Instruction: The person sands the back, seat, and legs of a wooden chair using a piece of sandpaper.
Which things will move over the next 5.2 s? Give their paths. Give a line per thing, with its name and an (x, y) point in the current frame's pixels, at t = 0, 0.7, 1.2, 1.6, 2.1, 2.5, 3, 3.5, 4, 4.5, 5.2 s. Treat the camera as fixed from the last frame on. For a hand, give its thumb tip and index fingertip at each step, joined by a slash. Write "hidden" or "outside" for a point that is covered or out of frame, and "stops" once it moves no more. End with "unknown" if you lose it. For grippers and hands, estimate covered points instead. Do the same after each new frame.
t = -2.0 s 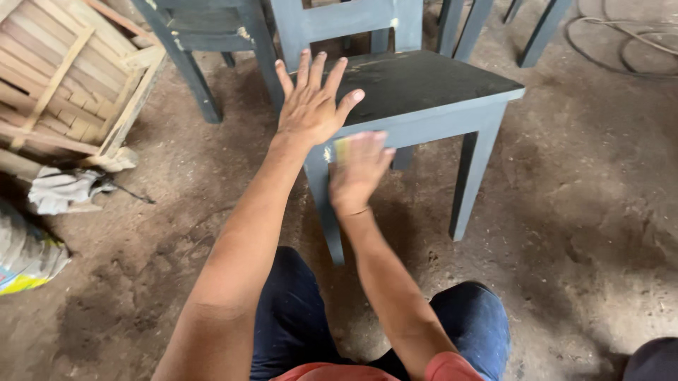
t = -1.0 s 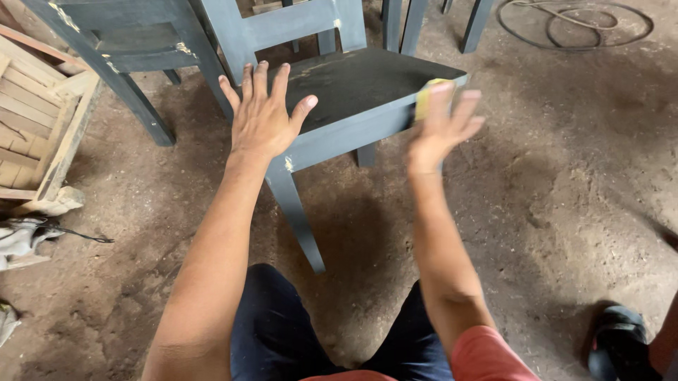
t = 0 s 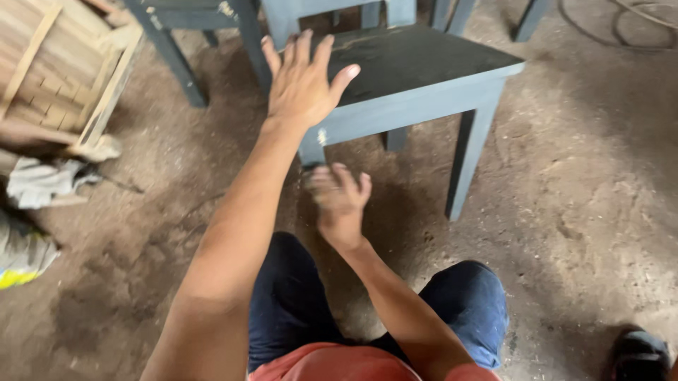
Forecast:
folded yellow and dark sandpaper: (315, 178) (324, 161) (380, 177) (390, 164) hidden hidden hidden (343, 169) (322, 149) (351, 230) (359, 228)
left hand: (351, 69)/(325, 37) (347, 70)/(321, 37) (354, 70)/(327, 32) (357, 80)/(328, 50) (358, 87)/(337, 51) (355, 82)/(335, 48) (353, 81)/(332, 45) (352, 73)/(327, 40) (342, 55)/(316, 20) (342, 64)/(312, 46) (347, 78)/(331, 60)
right hand: (329, 190)/(320, 173) (326, 180)/(328, 165) (386, 177)/(382, 179) (397, 162)/(393, 163) (388, 129)/(383, 130) (392, 145)/(385, 144) (389, 142)/(383, 140) (338, 170)/(336, 161) (317, 156)/(321, 140) (348, 226)/(348, 220) (361, 220)/(365, 217)

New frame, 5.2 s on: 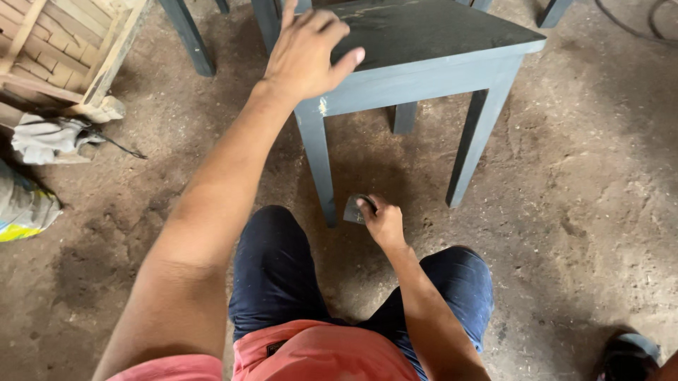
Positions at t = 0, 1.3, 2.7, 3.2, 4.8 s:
folded yellow and dark sandpaper: (358, 208) (341, 173) (327, 132) (378, 104) (337, 225)
left hand: (357, 54)/(343, 34) (340, 39)/(322, 26) (336, 40)/(315, 35) (337, 43)/(316, 39) unknown
right hand: (360, 200)/(365, 199) (341, 173)/(345, 171) (311, 147)/(308, 131) (379, 107)/(377, 94) (335, 215)/(336, 220)

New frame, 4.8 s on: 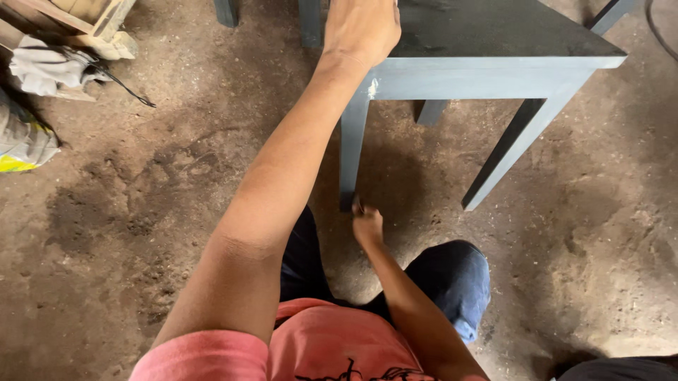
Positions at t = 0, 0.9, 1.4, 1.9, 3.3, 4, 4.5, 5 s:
folded yellow and dark sandpaper: (357, 204) (359, 190) (468, 134) (418, 95) (548, 133) (552, 106) (498, 193) (503, 186)
right hand: (356, 194)/(355, 199) (365, 203)/(354, 192) (468, 145)/(477, 127) (431, 111)/(433, 90) (541, 139)/(559, 130) (531, 119)/(556, 111) (495, 189)/(505, 191) (511, 179)/(516, 175)

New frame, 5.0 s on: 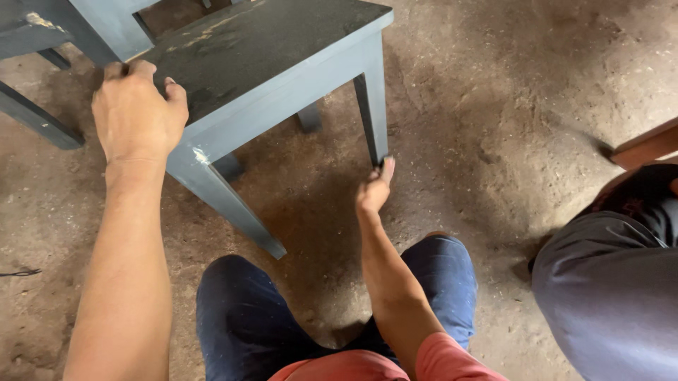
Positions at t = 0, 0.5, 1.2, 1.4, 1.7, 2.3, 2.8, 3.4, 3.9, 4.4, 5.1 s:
folded yellow and dark sandpaper: (381, 166) (348, 172) (340, 153) (364, 157) (352, 162) (217, 168) (211, 175) (217, 195) (233, 177) (212, 181) (200, 171)
left hand: (163, 85)/(149, 81) (171, 91)/(151, 91) (175, 94)/(148, 83) (170, 88)/(146, 78) (169, 88)/(157, 93) (164, 88)/(160, 94) (168, 90)/(163, 93) (171, 92)/(158, 90) (175, 93)/(159, 91) (169, 92)/(156, 89) (169, 93)/(160, 94)
right hand: (382, 158)/(385, 151) (352, 168)/(339, 153) (362, 179)/(345, 165) (381, 177)/(359, 157) (354, 167)/(360, 170) (220, 181)/(216, 172) (203, 183)/(210, 186) (210, 199)/(217, 195) (223, 176)/(235, 164) (210, 194)/(200, 172) (213, 178)/(191, 159)

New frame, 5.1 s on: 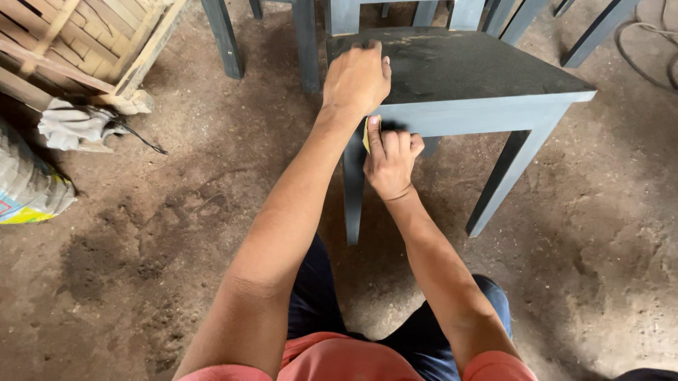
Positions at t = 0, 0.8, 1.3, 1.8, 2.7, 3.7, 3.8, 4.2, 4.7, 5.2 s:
folded yellow and dark sandpaper: (372, 133) (365, 165) (374, 133) (370, 142) (370, 144) (379, 150) (384, 132) (383, 129) (356, 146) (352, 202)
right hand: (376, 144)/(373, 120) (366, 163)/(363, 142) (372, 145)/(370, 124) (377, 149)/(371, 124) (375, 152)/(373, 127) (366, 158)/(370, 138) (371, 147)/(377, 127) (371, 145)/(376, 123) (349, 154)/(354, 133) (352, 209)/(340, 196)

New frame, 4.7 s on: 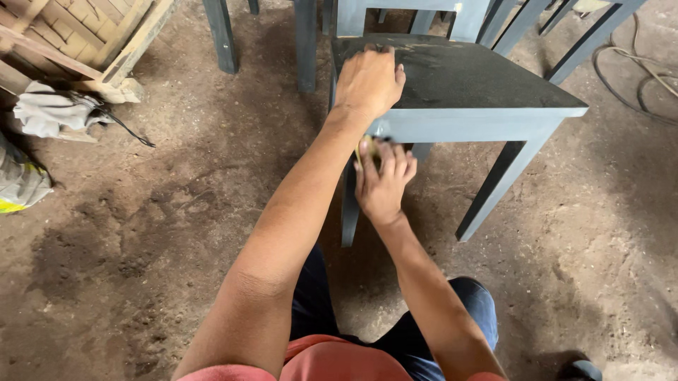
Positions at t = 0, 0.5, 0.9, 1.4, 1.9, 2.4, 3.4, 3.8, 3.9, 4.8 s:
folded yellow and dark sandpaper: (369, 150) (356, 205) (378, 135) (377, 134) (536, 130) (461, 96) (548, 136) (536, 144) (528, 152) (526, 156)
left hand: (401, 69)/(386, 67) (400, 69)/(386, 64) (400, 67)/(385, 60) (397, 70)/(380, 56) (398, 73)/(380, 58) (396, 69)/(380, 52) (396, 65)/(376, 58) stops
right hand: (361, 158)/(367, 137) (355, 213)/(344, 199) (367, 165)/(361, 145) (362, 164)/(354, 145) (522, 130)/(535, 126) (468, 118)/(470, 114) (533, 142)/(553, 131) (525, 159)/(524, 161) (518, 166)/(516, 169) (524, 168)/(531, 162)

